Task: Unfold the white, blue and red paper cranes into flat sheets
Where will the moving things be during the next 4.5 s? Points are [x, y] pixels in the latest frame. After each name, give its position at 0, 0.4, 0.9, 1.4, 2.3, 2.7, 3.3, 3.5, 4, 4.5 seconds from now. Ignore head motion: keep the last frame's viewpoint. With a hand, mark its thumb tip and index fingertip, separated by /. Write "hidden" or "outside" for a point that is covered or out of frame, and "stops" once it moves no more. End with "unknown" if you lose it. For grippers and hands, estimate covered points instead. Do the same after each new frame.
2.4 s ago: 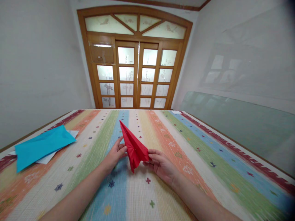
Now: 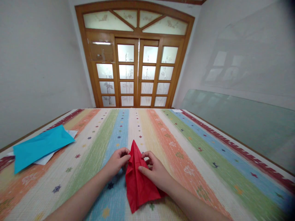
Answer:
red origami paper: [140, 180] [143, 183] [141, 180] [140, 180] [143, 172] [144, 169] [139, 174] [137, 173] [135, 173] [132, 178]
left hand: [132, 156]/[130, 157] [133, 157]/[130, 158] [127, 148]/[125, 150] [127, 147]/[125, 149] [130, 150]/[127, 151] [130, 151]/[128, 151] [123, 146]/[123, 143] [121, 144]/[121, 141] [120, 143]/[120, 142] [119, 143]/[118, 140]
right hand: [140, 167]/[141, 160] [147, 165]/[143, 152] [147, 161]/[142, 160] [148, 169]/[146, 161] [152, 164]/[144, 145] [154, 162]/[148, 141] [151, 159]/[146, 144] [148, 158]/[146, 154] [146, 159]/[145, 158] [152, 151]/[155, 153]

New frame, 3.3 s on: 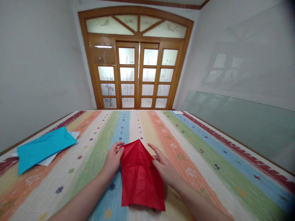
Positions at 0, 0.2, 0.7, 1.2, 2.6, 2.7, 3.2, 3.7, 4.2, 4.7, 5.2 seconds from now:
red origami paper: [141, 176] [139, 174] [137, 174] [134, 180] [138, 171] [139, 171] [140, 174] [139, 175] [140, 172] stops
left hand: [125, 147]/[125, 144] [123, 146]/[123, 143] [122, 145]/[122, 143] [121, 144]/[120, 141] [127, 150]/[127, 146] [127, 151]/[127, 146] [125, 151]/[126, 149] [122, 150]/[123, 148] [124, 151]/[124, 145] [124, 152]/[124, 147] [123, 149]/[125, 148]
right hand: [153, 161]/[148, 146] [150, 159]/[148, 156] [147, 160]/[147, 159] [154, 152]/[156, 155] [152, 154]/[149, 151] [154, 155]/[150, 154] [152, 156]/[150, 150] [155, 155]/[153, 150] [155, 152]/[153, 146] [156, 155]/[152, 146] [155, 156]/[152, 147]

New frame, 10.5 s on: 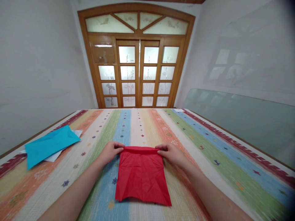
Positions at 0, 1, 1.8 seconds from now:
red origami paper: [142, 174] [142, 172] [146, 163]
left hand: [124, 149]/[125, 147] [124, 149]/[125, 147] [130, 156]/[122, 154]
right hand: [158, 152]/[154, 149] [158, 151]/[154, 149] [166, 139]/[165, 135]

